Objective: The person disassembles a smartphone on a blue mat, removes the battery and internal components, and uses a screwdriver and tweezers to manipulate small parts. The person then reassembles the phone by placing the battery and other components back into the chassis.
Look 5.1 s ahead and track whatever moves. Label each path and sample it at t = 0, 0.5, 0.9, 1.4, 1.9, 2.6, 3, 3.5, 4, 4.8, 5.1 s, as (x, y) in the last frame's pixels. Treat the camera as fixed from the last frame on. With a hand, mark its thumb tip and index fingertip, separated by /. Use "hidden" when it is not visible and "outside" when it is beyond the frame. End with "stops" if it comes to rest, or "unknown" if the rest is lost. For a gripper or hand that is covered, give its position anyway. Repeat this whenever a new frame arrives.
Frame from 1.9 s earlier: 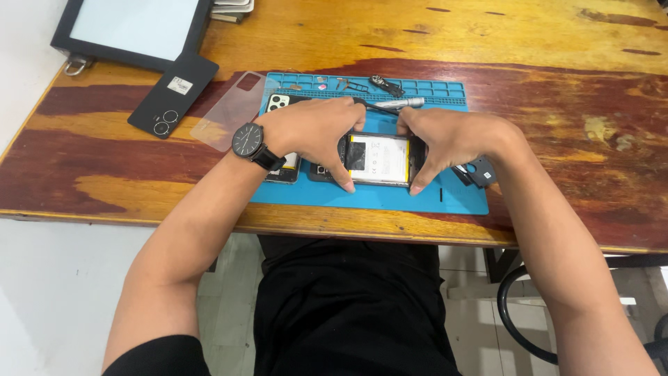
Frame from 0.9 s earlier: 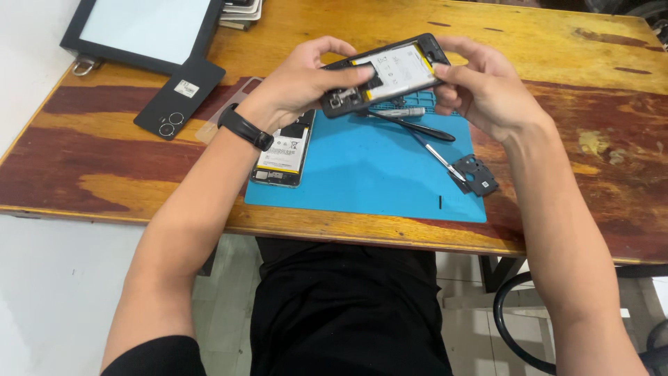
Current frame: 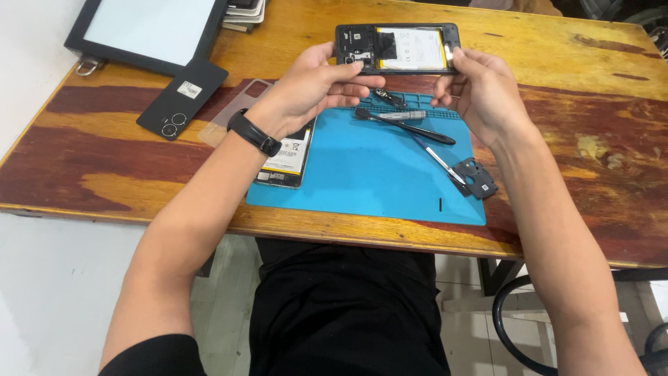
black smartphone with exposed battery: (398, 49) (385, 57) (380, 48) (377, 47) (380, 46) (379, 45) (381, 39) stops
left hand: (358, 59)/(366, 53) (360, 57)/(350, 44) (365, 51)/(339, 13) (365, 50)/(339, 11) (369, 57)/(344, 13) (366, 58)/(343, 9) (354, 54)/(331, 3) (352, 53)/(336, 3) (352, 67)/(335, 6) (355, 37)/(357, 7) (344, 36)/(353, 11)
right hand: (457, 50)/(437, 63) (435, 64)/(419, 53) (407, 88)/(406, 62) (403, 88)/(418, 51) (409, 77)/(430, 48) (414, 85)/(425, 44) (420, 73)/(437, 34) (423, 72)/(435, 31) (418, 82)/(420, 42) (414, 88)/(428, 36) (442, 55)/(446, 20)

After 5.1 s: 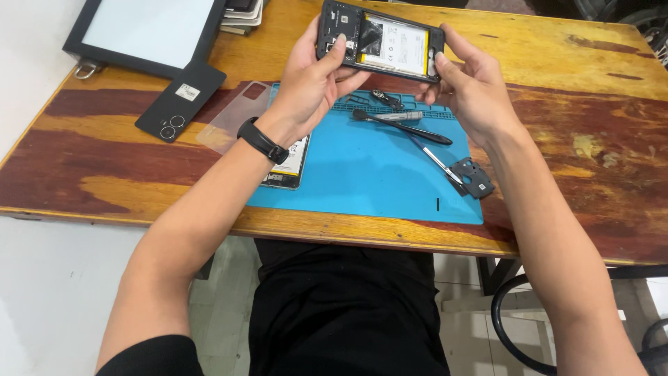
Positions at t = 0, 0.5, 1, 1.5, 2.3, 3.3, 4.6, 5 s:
black smartphone with exposed battery: (380, 43) (377, 50) (374, 60) (386, 71) (384, 84) (389, 79) (415, 51) (414, 67)
left hand: (341, 38)/(350, 13) (314, 27)/(344, 34) (310, 24)/(341, 34) (321, 33)/(349, 43) (340, 41)/(358, 62) (371, 95)/(350, 63) (379, 79)/(381, 106) (384, 82)/(380, 111)
right hand: (439, 57)/(442, 22) (430, 60)/(416, 48) (427, 63)/(416, 55) (443, 49)/(433, 73) (444, 53)/(422, 86) (405, 95)/(405, 84) (458, 42)/(439, 58) (440, 57)/(436, 95)

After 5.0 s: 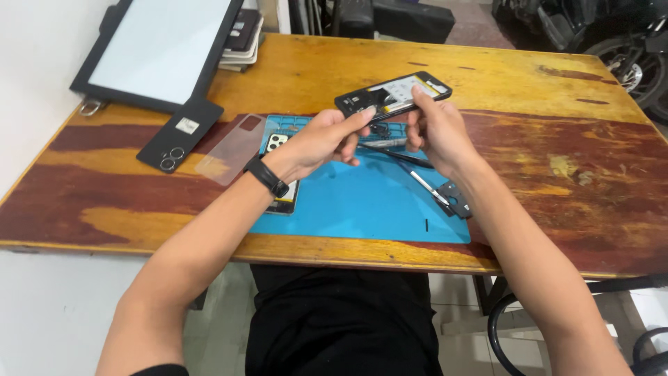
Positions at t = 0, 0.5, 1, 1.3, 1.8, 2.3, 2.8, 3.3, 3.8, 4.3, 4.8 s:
black smartphone with exposed battery: (394, 97) (399, 94) (397, 90) (378, 112) (375, 134) (372, 137) (365, 153) stops
left hand: (367, 111)/(365, 137) (368, 112)/(360, 139) (364, 104)/(364, 132) (327, 80)/(351, 99) (360, 105)/(366, 121) (361, 107)/(364, 121) (364, 135)/(362, 130) (360, 169)/(360, 157) (359, 137)/(357, 129) (338, 134)/(332, 127) (351, 139)/(344, 130)
right hand: (417, 87)/(416, 121) (420, 93)/(416, 126) (462, 72)/(441, 116) (439, 86)/(417, 127) (419, 82)/(411, 108) (412, 91)/(417, 119) (385, 142)/(388, 140) (371, 169)/(375, 160) (388, 146)/(389, 137) (404, 152)/(403, 150) (395, 148)/(391, 141)

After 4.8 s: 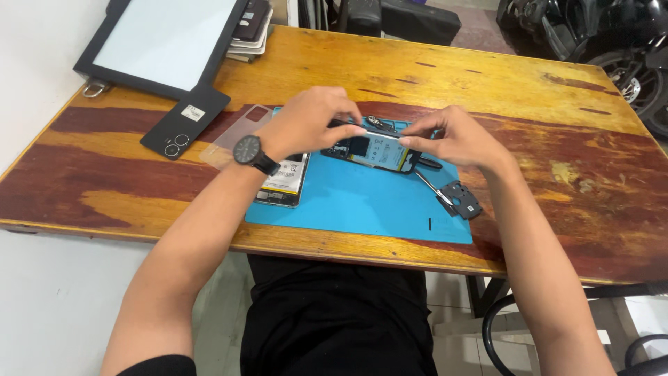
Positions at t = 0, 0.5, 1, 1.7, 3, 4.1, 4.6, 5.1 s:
black smartphone with exposed battery: (372, 149) (376, 155) (381, 138) (378, 142) (373, 125) (380, 166) (378, 165) (376, 161)
left hand: (361, 134)/(353, 125) (382, 141)/(373, 137) (389, 120)/(389, 108) (388, 117)/(393, 115) (377, 96)/(374, 96) (387, 146)/(381, 142) (381, 152)/(371, 148) (368, 147)/(360, 136)
right hand: (403, 145)/(399, 138) (394, 149)/(394, 144) (394, 124)/(400, 119) (395, 119)/(396, 123) (411, 106)/(412, 124) (397, 153)/(401, 155) (390, 154)/(393, 153) (390, 146)/(393, 145)

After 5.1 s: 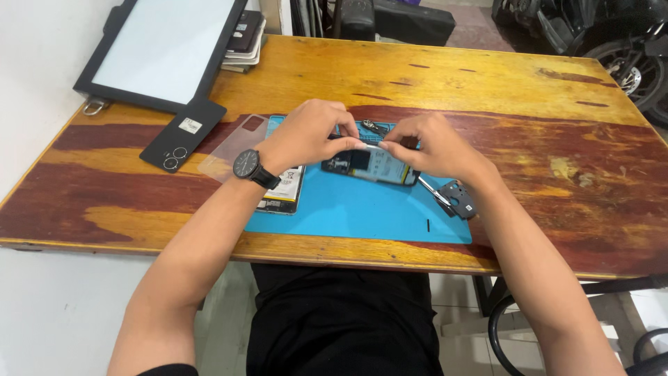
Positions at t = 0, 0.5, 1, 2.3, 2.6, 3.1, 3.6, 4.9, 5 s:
black smartphone with exposed battery: (371, 163) (367, 168) (369, 154) (379, 149) stops
left hand: (361, 150)/(353, 139) (354, 176)/(346, 160) (354, 136)/(349, 132) (352, 131)/(356, 119) (353, 131)/(357, 120) (361, 119)/(354, 120) (351, 103)/(350, 117) (369, 150)/(377, 133) (374, 150)/(379, 134)
right hand: (384, 148)/(386, 146) (378, 182)/(375, 166) (380, 143)/(376, 135) (371, 164)/(389, 148) (370, 155)/(391, 149) (379, 143)/(384, 123) (386, 177)/(370, 134) (396, 162)/(409, 148) (391, 161)/(405, 146)

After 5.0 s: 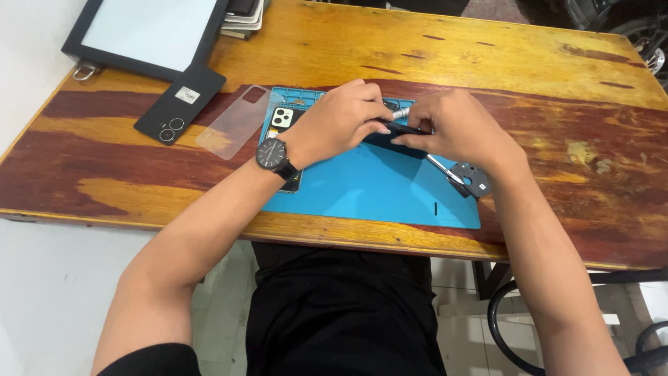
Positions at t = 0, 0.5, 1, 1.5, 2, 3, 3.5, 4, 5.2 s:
black smartphone with exposed battery: (388, 137) (385, 133) (375, 124) (366, 123) (370, 132) (363, 152) (375, 187) stops
black cleaning brush: hidden hidden hidden hidden hidden (395, 129) (395, 129) (389, 130) (405, 117)
silver precision screwdriver: (400, 113) (400, 113) (400, 113) (400, 113) (400, 113) (400, 113) (400, 113) (400, 113) (388, 120)
left hand: (384, 133)/(390, 117) (380, 123)/(376, 117) (366, 113)/(360, 99) (348, 108)/(339, 98) (342, 129)/(335, 113) (337, 174)/(345, 131) (350, 210)/(364, 160) (356, 123)/(344, 119) (316, 61)/(320, 67)
right hand: (401, 146)/(417, 130) (393, 140)/(402, 122) (407, 134)/(424, 124) (408, 130)/(419, 122) (408, 148)/(422, 140) (404, 191)/(406, 141) (422, 130)/(422, 123) (405, 139)/(401, 129) (400, 129)/(393, 115)

